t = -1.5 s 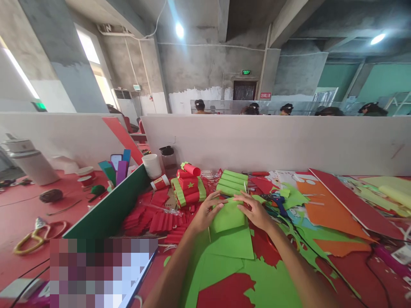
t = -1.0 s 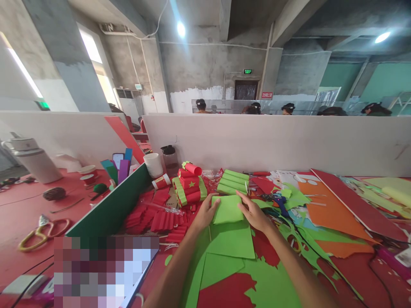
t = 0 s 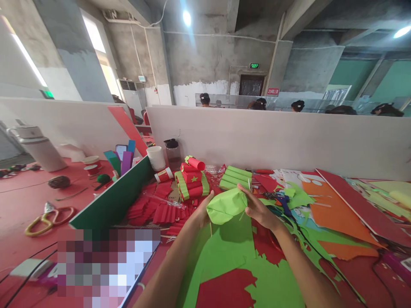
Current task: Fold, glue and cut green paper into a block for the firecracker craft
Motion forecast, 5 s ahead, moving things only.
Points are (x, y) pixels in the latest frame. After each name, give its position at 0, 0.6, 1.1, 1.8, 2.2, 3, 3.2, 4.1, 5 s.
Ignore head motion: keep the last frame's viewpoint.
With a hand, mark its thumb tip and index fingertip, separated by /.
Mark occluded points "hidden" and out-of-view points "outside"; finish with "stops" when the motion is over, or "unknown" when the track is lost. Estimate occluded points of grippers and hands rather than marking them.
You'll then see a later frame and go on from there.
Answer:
green folded paper block: (227, 206) (231, 208) (232, 221) (236, 214) (236, 214) (236, 214) (236, 214) (236, 215) (234, 208)
left hand: (216, 191)/(227, 202) (215, 192)/(216, 197) (215, 194)/(215, 203) (223, 204)/(228, 195) (220, 209)/(231, 202) (218, 210)/(230, 201) (217, 208)/(230, 200) (225, 206)/(228, 196) (227, 214)/(223, 191)
right hand: (245, 208)/(239, 187) (247, 194)/(242, 196) (246, 207)/(245, 191) (246, 199)/(243, 190) (247, 198)/(241, 191) (242, 200)/(235, 195) (239, 204)/(234, 199) (240, 203)/(235, 194) (280, 201)/(292, 212)

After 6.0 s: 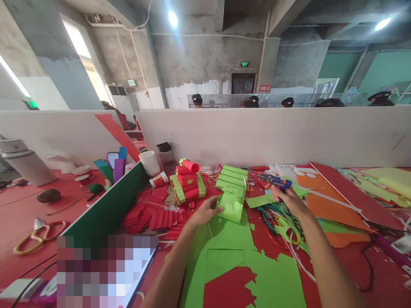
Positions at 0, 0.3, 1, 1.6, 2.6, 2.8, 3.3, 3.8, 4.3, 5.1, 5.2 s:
blue hot glue gun: (278, 183) (246, 191) (235, 192) (238, 190) (240, 193) (240, 193) (240, 191) (245, 191) (243, 192) (248, 192) (249, 193)
left hand: (227, 208)/(226, 198) (227, 209)/(225, 199) (226, 210)/(222, 200) (224, 209)/(220, 198) (221, 211)/(221, 201) (221, 211)/(220, 202) (221, 211)/(220, 201) (221, 210)/(224, 203) (225, 209)/(224, 202) (224, 209)/(223, 211) (225, 208)/(223, 211)
right hand: (272, 187)/(268, 190) (240, 194)/(241, 199) (228, 194)/(237, 195) (231, 193)/(238, 198) (235, 195)/(240, 202) (233, 195)/(239, 202) (234, 192)/(240, 199) (240, 193)/(244, 198) (237, 195)/(240, 198) (242, 195)/(244, 199) (243, 196)/(243, 198)

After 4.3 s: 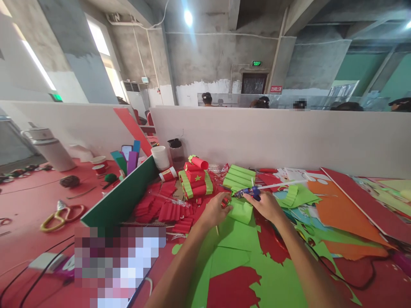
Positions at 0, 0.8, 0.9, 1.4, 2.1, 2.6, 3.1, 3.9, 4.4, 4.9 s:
blue hot glue gun: (252, 192) (256, 193) (257, 194) (264, 193) (259, 192) (257, 200) (247, 202) (249, 200) (250, 201) (254, 200)
left hand: (232, 208)/(231, 201) (230, 208)/(230, 210) (232, 207)/(230, 209) (226, 201)/(227, 194) (223, 200)/(227, 194) (225, 197)/(229, 199) (224, 196)/(225, 201) (223, 195)/(225, 200) (223, 195)/(225, 200) (228, 199)/(231, 200)
right hand: (245, 195)/(248, 199) (250, 196)/(251, 200) (251, 197)/(251, 199) (259, 194)/(256, 197) (254, 193)/(250, 199) (251, 203)/(257, 206) (241, 205)/(249, 206) (244, 202)/(253, 205) (244, 204)/(253, 205) (249, 204)/(255, 206)

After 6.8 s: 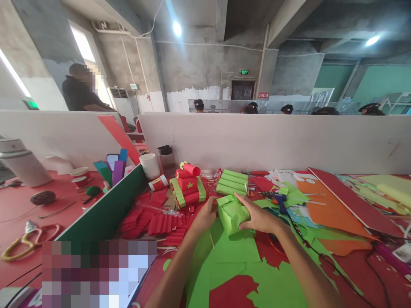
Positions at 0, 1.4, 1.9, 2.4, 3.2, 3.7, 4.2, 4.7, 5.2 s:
green folded paper block: (233, 214) (231, 204) (239, 189) (232, 173) stops
left hand: (218, 210)/(221, 202) (225, 200)/(220, 194) (229, 200)/(220, 190) (225, 189)/(222, 181) (225, 184)/(231, 174) (225, 183)/(230, 175) (223, 184)/(230, 175) (223, 184)/(229, 174) (221, 180)/(221, 171)
right hand: (239, 231)/(235, 194) (246, 203)/(245, 187) (255, 183)/(254, 182) (241, 163)/(241, 167) (242, 189)/(235, 174) (239, 188)/(234, 174) (238, 187)/(235, 175) (239, 189)/(235, 173) (247, 178)/(247, 170)

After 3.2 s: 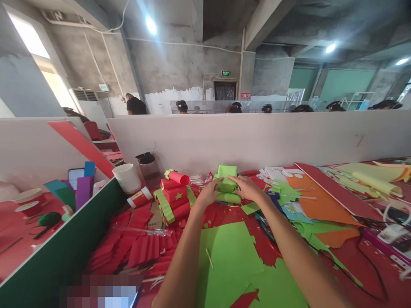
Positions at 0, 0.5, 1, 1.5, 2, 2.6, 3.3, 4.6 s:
green folded paper block: (227, 174) (227, 174) (227, 174) (227, 174) (227, 174) (227, 174) (224, 186) (226, 187)
bundle of green paper rolls: (228, 191) (227, 189) (227, 190) (226, 191) (227, 205) stops
left hand: (217, 189)/(223, 178) (218, 188)/(222, 178) (216, 189)/(222, 179) (216, 190)/(221, 177) (213, 185)/(213, 175) (213, 178)/(215, 182) (224, 183)/(223, 186) (213, 171)/(222, 173)
right hand: (236, 192)/(227, 177) (232, 191)/(227, 177) (232, 190)/(227, 178) (233, 192)/(228, 176) (240, 179)/(239, 171) (241, 174)/(239, 175) (233, 179)/(233, 184) (228, 176)/(226, 171)

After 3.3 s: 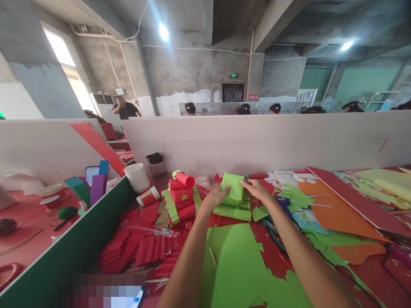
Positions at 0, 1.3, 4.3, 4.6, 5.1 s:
green folded paper block: (232, 189) (234, 190) (237, 180) (234, 187) (233, 187)
left hand: (231, 186)/(230, 189) (220, 173)/(229, 176) (220, 172)/(215, 169) (220, 172)/(222, 173) (225, 172)/(224, 175)
right hand: (241, 182)/(240, 188) (236, 179)/(233, 173) (251, 169)/(252, 172) (238, 177)/(237, 167) (237, 176)/(234, 168)

